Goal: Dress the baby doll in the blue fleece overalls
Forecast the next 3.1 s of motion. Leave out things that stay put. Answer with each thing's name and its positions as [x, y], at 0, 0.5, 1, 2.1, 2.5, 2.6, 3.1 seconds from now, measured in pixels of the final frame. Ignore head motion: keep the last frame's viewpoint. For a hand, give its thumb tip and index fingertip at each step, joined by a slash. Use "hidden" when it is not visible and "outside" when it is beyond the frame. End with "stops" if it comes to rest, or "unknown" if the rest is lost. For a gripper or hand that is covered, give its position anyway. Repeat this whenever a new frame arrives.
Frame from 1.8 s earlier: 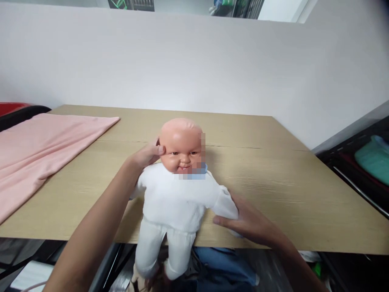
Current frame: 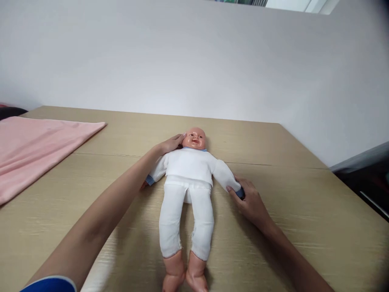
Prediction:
left hand: [188, 132]/[191, 139] [239, 225]/[232, 234] outside outside outside unknown
right hand: [228, 187]/[230, 177] [256, 277]/[254, 262] outside outside unknown

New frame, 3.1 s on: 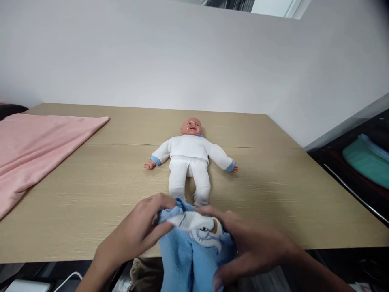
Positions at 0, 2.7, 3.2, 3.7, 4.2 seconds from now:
blue fleece overalls: [194, 247] hidden [186, 236] [180, 227] [183, 220]

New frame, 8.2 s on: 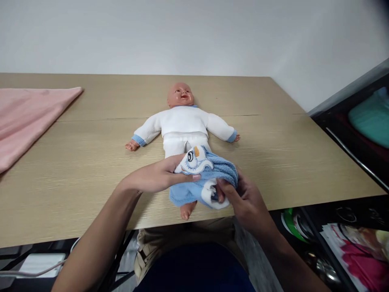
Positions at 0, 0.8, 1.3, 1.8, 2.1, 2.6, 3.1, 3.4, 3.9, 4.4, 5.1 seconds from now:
baby doll in white clothes: [184, 135] [184, 135] [184, 135] [184, 135] [184, 135] [184, 135] [184, 135] [184, 135] [184, 135] [184, 135] [190, 129]
blue fleece overalls: [204, 178] [212, 199] [210, 202] [214, 202] [212, 199] [207, 187] [203, 170] [201, 167] [193, 167] [187, 148] [193, 154]
left hand: [204, 179]/[205, 176] [194, 191]/[195, 192] [187, 193]/[197, 182] [194, 195]/[208, 179] [202, 198]/[209, 180] [202, 192]/[196, 189] [212, 174]/[207, 163] [196, 173]/[185, 148] [163, 151]/[163, 156] [169, 125]/[166, 130] [166, 141]/[167, 137]
right hand: [216, 178]/[216, 183] [223, 207]/[224, 200] [222, 211]/[221, 201] [226, 209]/[228, 203] [224, 204]/[225, 196] [217, 184]/[215, 178] [221, 176]/[214, 166] [230, 151]/[224, 156] [216, 145]/[215, 147] [206, 120]/[208, 127] [214, 134]/[206, 134]

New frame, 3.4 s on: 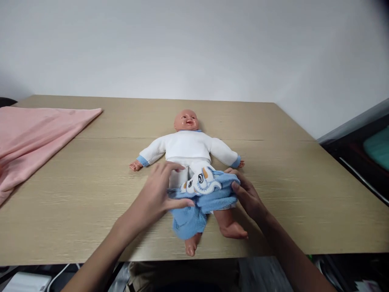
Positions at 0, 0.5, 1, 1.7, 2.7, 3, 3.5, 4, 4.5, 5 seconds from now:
baby doll in white clothes: [188, 157] [188, 157] [188, 157] [192, 155] [194, 160] [193, 154] [193, 154] [193, 151] [195, 152] [190, 150]
blue fleece overalls: [199, 197] [191, 196] [188, 174] [193, 179] [198, 185] [193, 185] [194, 177] stops
left hand: [194, 204]/[184, 175] [164, 177]/[163, 180] [171, 151]/[169, 154] [168, 165]/[170, 161] [169, 167]/[173, 166] [172, 173]/[174, 169] [174, 157]/[171, 161] [173, 152]/[175, 151] [171, 155]/[174, 157] [163, 149]/[164, 158]
right hand: [229, 182]/[225, 185] [216, 175]/[215, 175] [207, 147]/[210, 153] [215, 160]/[208, 159] [222, 158]/[215, 162] [208, 173]/[213, 170] [209, 152]/[210, 158] [216, 152]/[208, 153] [217, 151]/[217, 154] unknown

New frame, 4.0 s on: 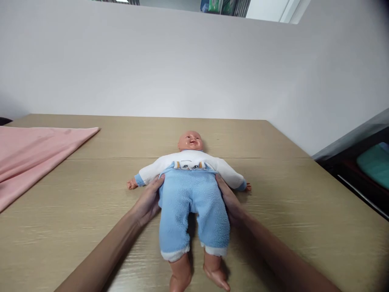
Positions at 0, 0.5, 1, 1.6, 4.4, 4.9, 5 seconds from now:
left hand: [169, 175]/[172, 172] [168, 178]/[171, 180] [159, 172]/[160, 181] [159, 167]/[158, 170] unknown
right hand: [215, 173]/[206, 173] [216, 172]/[216, 175] unknown

